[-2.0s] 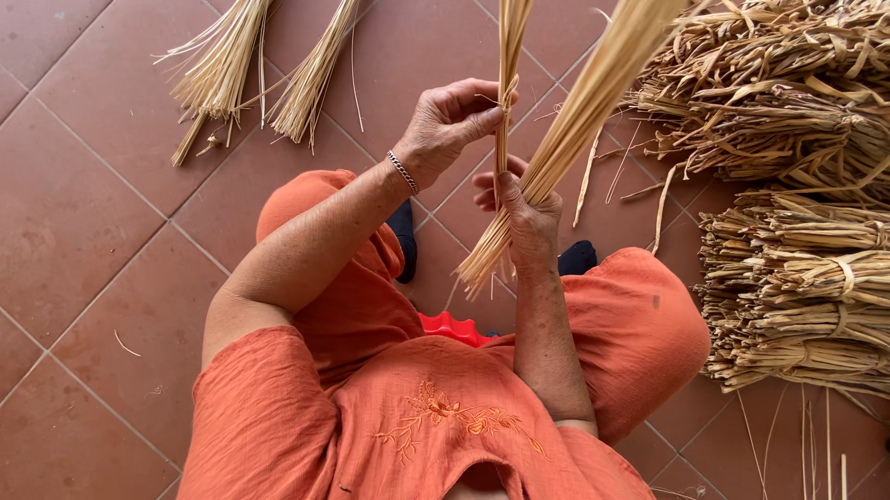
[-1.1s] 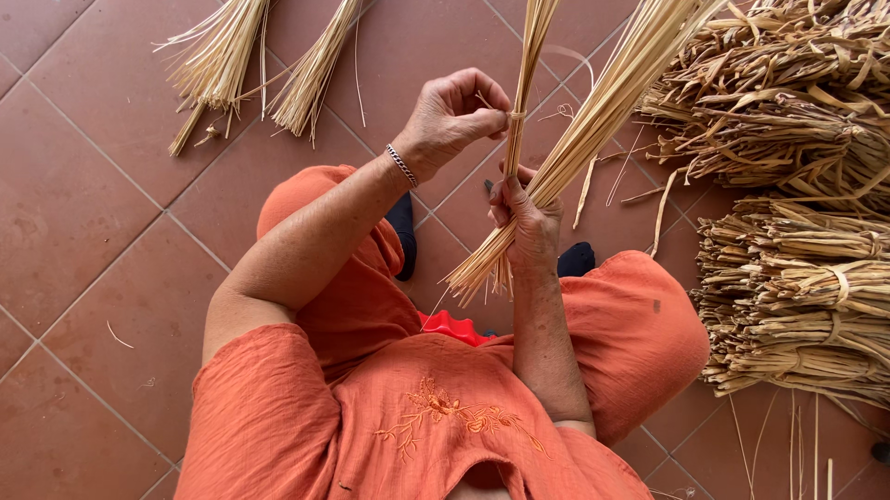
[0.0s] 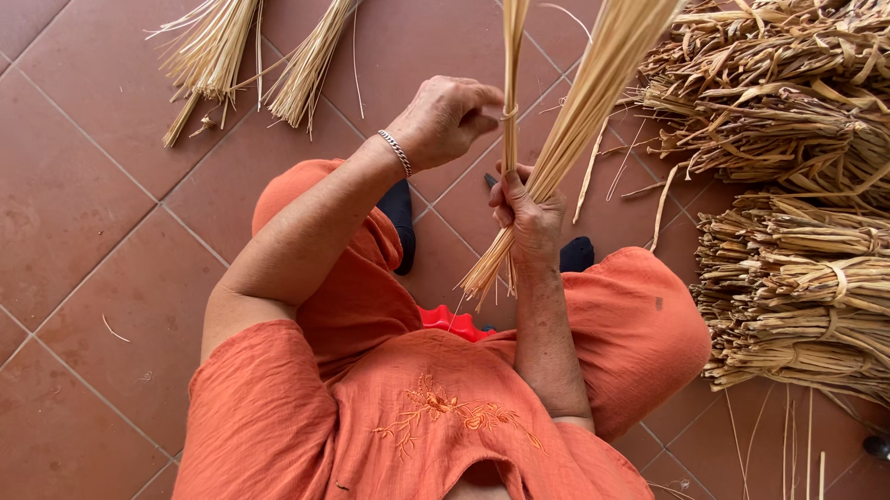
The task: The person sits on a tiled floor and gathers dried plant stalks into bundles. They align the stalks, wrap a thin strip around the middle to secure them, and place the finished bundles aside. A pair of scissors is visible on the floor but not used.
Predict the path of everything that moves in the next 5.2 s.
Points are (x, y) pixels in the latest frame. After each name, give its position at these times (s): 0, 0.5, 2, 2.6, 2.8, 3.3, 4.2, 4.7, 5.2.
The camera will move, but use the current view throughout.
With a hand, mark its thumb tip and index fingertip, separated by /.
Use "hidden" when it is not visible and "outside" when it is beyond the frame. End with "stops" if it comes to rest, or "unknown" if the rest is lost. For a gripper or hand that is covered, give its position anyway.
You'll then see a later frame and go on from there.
bundle of pale straw stalks: (573, 122) (562, 122) (554, 121) (533, 102) (491, 99) (479, 100) (462, 73) (441, 65) outside
thin curled straw tie: (508, 112) (490, 126) hidden (368, 60) stops
left hand: (496, 120)/(496, 116) (474, 111)/(462, 117) (456, 63)/(454, 68) (492, 72)/outside (502, 77)/(519, 14) (512, 100)/(518, 78) (502, 70)/(485, 79) (475, 52)/(472, 57) (473, 48)/(475, 46)
right hand: (512, 173)/(502, 167) (502, 174)/(494, 171) (503, 175)/(501, 173) (483, 185)/(476, 175) (456, 202)/(457, 197) (443, 189)/(444, 188) (445, 100)/(454, 90) (440, 93)/(439, 87) (427, 117)/(438, 72)

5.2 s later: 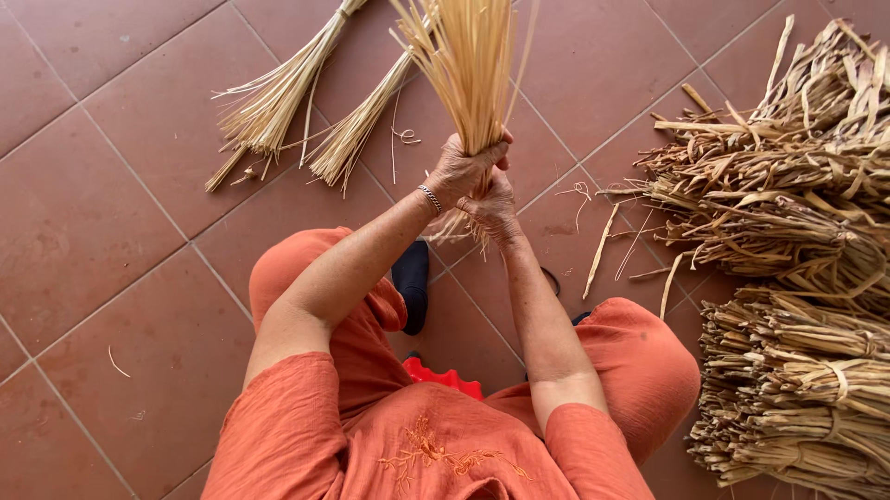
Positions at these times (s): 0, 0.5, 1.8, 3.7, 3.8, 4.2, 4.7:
bundle of pale straw stalks: (476, 97) (511, 107) (495, 118) (432, 186) (420, 174) (399, 144) (440, 123)
left hand: (507, 147)/(509, 144) (463, 137)/(442, 46) (390, 47)/(400, 26) unknown
right hand: (456, 195)/(470, 158) (462, 190)/(464, 186) (457, 196)/(460, 191) (443, 253)/(453, 226) (450, 233)/(459, 213) (445, 220)/(490, 153) (524, 158)/(544, 122)

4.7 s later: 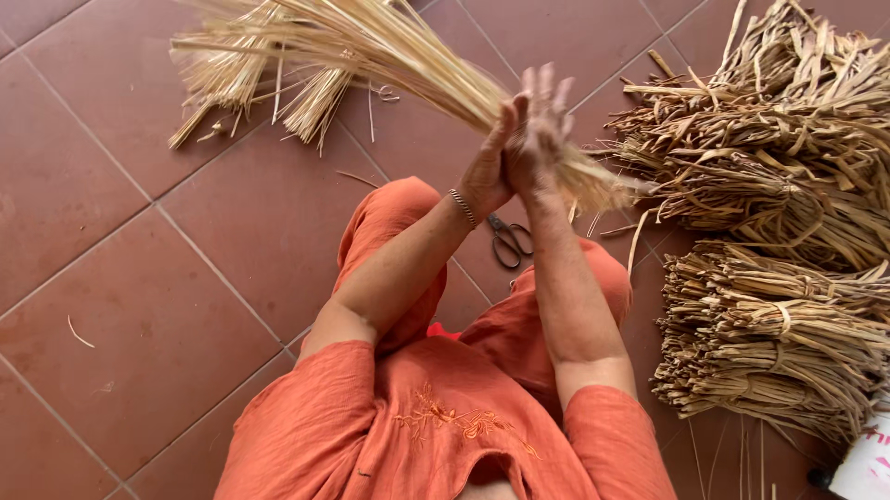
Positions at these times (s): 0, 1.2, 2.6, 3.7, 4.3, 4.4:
bundle of pale straw stalks: (424, 69) (390, 94) (399, 102) (381, 91) (413, 96) (410, 94)
left hand: (495, 108)/(528, 98) (451, 129)/(483, 110) (411, 78)/(435, 95) (459, 119)/(490, 100) (457, 131)/(486, 109) (460, 123)/(502, 118)
right hand: (507, 105)/(524, 74) (467, 132)/(473, 100) (490, 189)/(509, 141) (464, 148)/(487, 103) (467, 138)/(481, 100) (477, 128)/(489, 95)

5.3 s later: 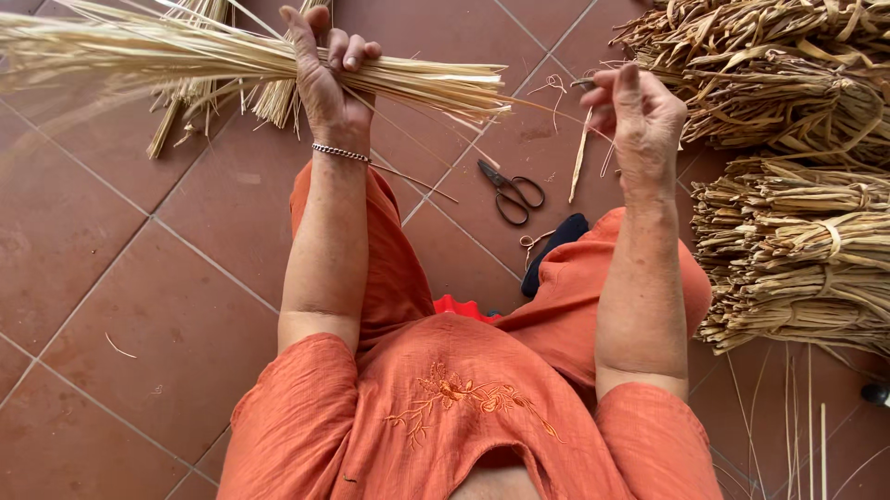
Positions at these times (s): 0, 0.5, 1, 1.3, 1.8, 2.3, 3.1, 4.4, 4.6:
bundle of pale straw stalks: (264, 58) (285, 43) (353, 43) (367, 33) (387, 41) (386, 44) (460, 35) (454, 37) (452, 32)
left hand: (285, 20)/(323, 15) (336, 8)/(335, 1) (392, 17)/(399, 1) (445, 32)/(463, 25) outside outside (323, 7)/outside (309, 28)/outside (320, 31)/outside
right hand: (625, 74)/(597, 84) (586, 100)/(582, 103) (533, 91)/(542, 97) (474, 141)/(520, 50) (495, 118)/(525, 101) (537, 127)/(559, 131) (543, 136)/(545, 149) (545, 145)/(553, 150) (549, 142)/(556, 146)

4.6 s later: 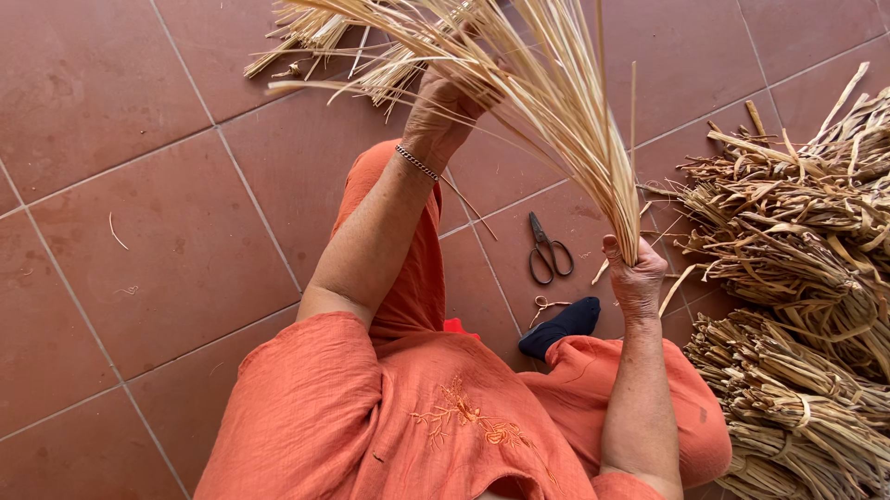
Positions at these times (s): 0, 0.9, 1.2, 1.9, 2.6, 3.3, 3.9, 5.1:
bundle of pale straw stalks: (573, 118) (706, 173) (608, 175) (595, 185) (535, 168) (547, 212) (553, 232) (557, 228)
left hand: (475, 70)/(470, 27) (401, 37)/(391, 35) (422, 60)/(418, 47) (484, 167)/(484, 121) (515, 150)/(513, 135) (499, 228)/(497, 221) (518, 215)/(517, 217) (579, 260)/(576, 253)
right hand: (606, 239)/(607, 245) (637, 238)/(643, 245) (588, 253)/(596, 261) (574, 222)/(574, 227) (529, 240)/(499, 234) (540, 274)/(524, 276) (542, 305)/(528, 312) (545, 325)/(524, 342)

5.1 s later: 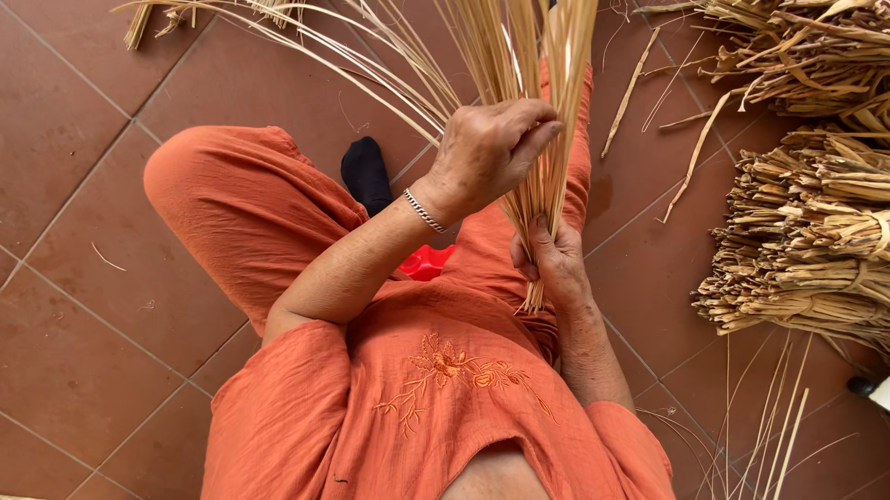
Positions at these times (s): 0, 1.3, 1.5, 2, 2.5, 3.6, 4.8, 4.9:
bundle of pale straw stalks: (528, 90) (500, 80) (506, 81) (507, 83) (474, 105) outside outside outside
single pale straw strand: hidden hidden hidden hidden hidden (128, 82) (137, 130) (137, 130)
left hand: (555, 126)/(549, 118) outside outside outside outside (100, 148)/(115, 155) (353, 39)/outside (416, 46)/outside
right hand: (542, 215)/(524, 240) (536, 219)/(528, 234) (539, 217)/(532, 231) (536, 219)/(538, 209) (524, 214)/(540, 187) (583, 96)/(562, 104) (503, 49)/(466, 57) (477, 63)/(466, 61)

